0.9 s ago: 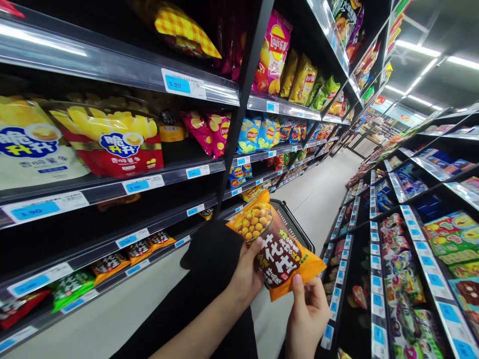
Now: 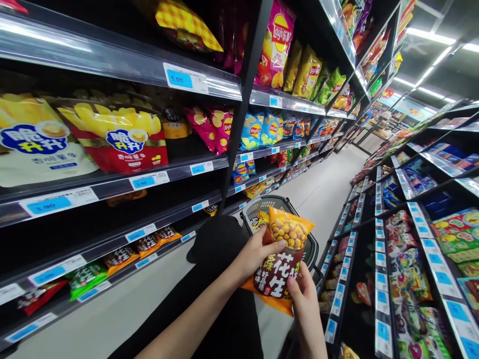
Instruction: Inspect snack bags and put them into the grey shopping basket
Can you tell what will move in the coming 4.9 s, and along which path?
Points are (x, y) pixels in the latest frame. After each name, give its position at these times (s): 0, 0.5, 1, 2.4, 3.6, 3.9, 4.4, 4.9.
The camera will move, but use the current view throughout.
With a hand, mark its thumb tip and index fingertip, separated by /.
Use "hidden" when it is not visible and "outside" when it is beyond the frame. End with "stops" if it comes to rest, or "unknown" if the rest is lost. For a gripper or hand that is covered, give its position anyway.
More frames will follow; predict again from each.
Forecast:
orange peanut snack bag: (281, 259) (310, 257) (313, 261) (304, 269) (309, 261) (308, 261) (307, 267) (325, 279)
left hand: (287, 244)/(284, 229) (297, 281)/(294, 267) (297, 282)/(294, 271) (313, 296)/(317, 271) (309, 294)/(305, 251) (308, 294)/(304, 253) (307, 286)/(304, 260) (317, 307)/(308, 288)
right hand: (287, 277)/(289, 258) (311, 267)/(315, 254) (322, 272)/(319, 256) (321, 270)/(315, 253) (316, 274)/(310, 253) (314, 271)/(308, 252) (315, 265)/(310, 257) (330, 282)/(327, 274)

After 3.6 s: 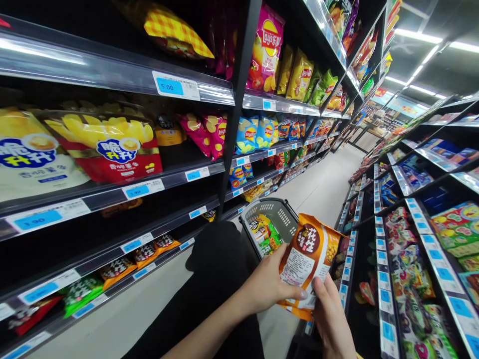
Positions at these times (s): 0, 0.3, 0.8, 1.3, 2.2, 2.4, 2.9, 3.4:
orange peanut snack bag: (308, 264) (307, 265) (306, 271) (326, 282) (341, 285) (344, 287) (325, 283) (332, 280)
left hand: (308, 300)/(303, 255) (308, 300)/(303, 256) (307, 291)/(303, 263) (318, 313)/(308, 293) (319, 309)/(315, 281) (319, 321)/(325, 313) (311, 342)/(314, 327) (311, 309)/(313, 306)
right hand: (315, 278)/(309, 256) (314, 275)/(307, 256) (315, 269)/(310, 260) (331, 285)/(328, 277) (339, 289)/(346, 285) (338, 288)/(347, 286) (331, 292)/(316, 283) (335, 281)/(333, 275)

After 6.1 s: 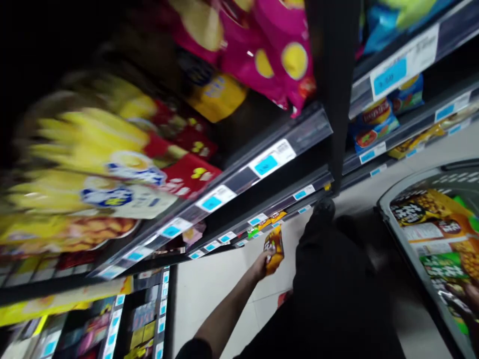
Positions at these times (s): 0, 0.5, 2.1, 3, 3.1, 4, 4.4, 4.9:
orange peanut snack bag: (274, 249) (189, 321) outside outside outside outside outside outside
left hand: (270, 253)/(274, 262) outside outside outside outside outside outside outside

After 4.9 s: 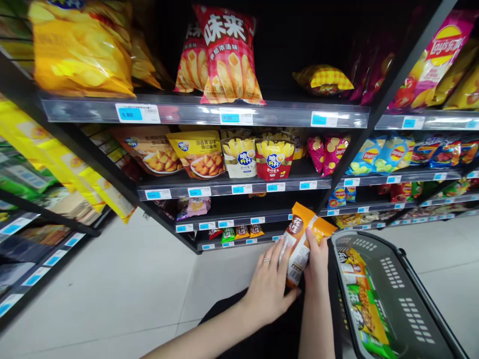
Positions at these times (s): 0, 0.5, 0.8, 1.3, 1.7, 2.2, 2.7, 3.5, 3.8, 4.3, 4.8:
orange peanut snack bag: (301, 244) (275, 259) (282, 252) (289, 246) (290, 247) (287, 255) (298, 246) (302, 244) (297, 229) (314, 240) (300, 238)
left hand: (292, 287)/(290, 244) (268, 270)/(290, 259) (271, 254)/(288, 257) (290, 287)/(285, 247) (289, 277)/(283, 246) (290, 273)/(284, 251) (282, 262)/(285, 257) (291, 272)/(288, 274) (279, 265)/(280, 269) (285, 262)/(283, 264) (289, 273)/(292, 279)
right hand: (308, 229)/(311, 222) (296, 236)/(291, 229) (291, 239)/(288, 227) (293, 238)/(296, 224) (308, 234)/(297, 223) (302, 232)/(296, 226) (311, 228)/(314, 226) (324, 234)/(323, 229) (321, 233)/(303, 222) (328, 242)/(307, 226) (325, 238)/(294, 227)

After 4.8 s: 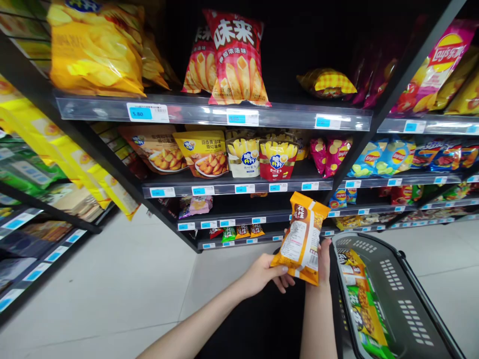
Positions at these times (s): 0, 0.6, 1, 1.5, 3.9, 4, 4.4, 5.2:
orange peanut snack bag: (302, 237) (294, 230) (292, 235) (336, 239) (354, 275) stops
orange peanut snack bag: (256, 230) (256, 230) (256, 230) (256, 230) hidden (268, 218) (290, 234) (305, 239)
left hand: (292, 270)/(294, 276) (288, 264)/(287, 259) (291, 272)/(289, 278) (302, 264)/(298, 275) unknown
right hand: (327, 237)/(296, 226) (299, 232)/(301, 220) (307, 233)/(294, 225) (352, 249)/(325, 232) (350, 257)/(343, 254) (318, 234)/(317, 225) (295, 230)/(294, 224) (308, 234)/(314, 226)

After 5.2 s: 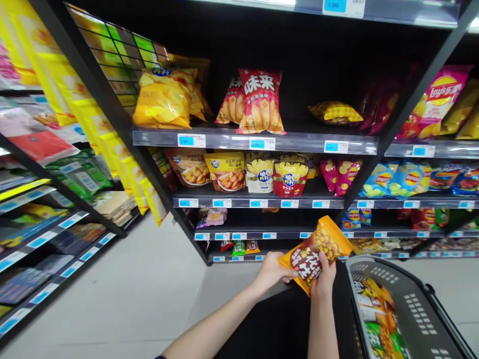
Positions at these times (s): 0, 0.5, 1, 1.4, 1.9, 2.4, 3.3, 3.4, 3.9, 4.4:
orange peanut snack bag: (317, 255) (323, 257) (326, 258) (324, 263) (328, 266) (338, 280) (313, 258) (312, 258) (308, 261) (307, 252)
left hand: (300, 275)/(292, 265) (306, 271)/(303, 279) (310, 281)/(306, 285) (309, 288)/(314, 272) (294, 285)/(322, 336) (308, 296)/(310, 301) (299, 293)/(299, 282) (299, 293)/(300, 284) (298, 296)/(301, 290) (293, 283)/(297, 270)
right hand: (320, 250)/(326, 244) (332, 253)/(331, 247) (332, 258)/(328, 250) (336, 260)/(326, 248) unknown

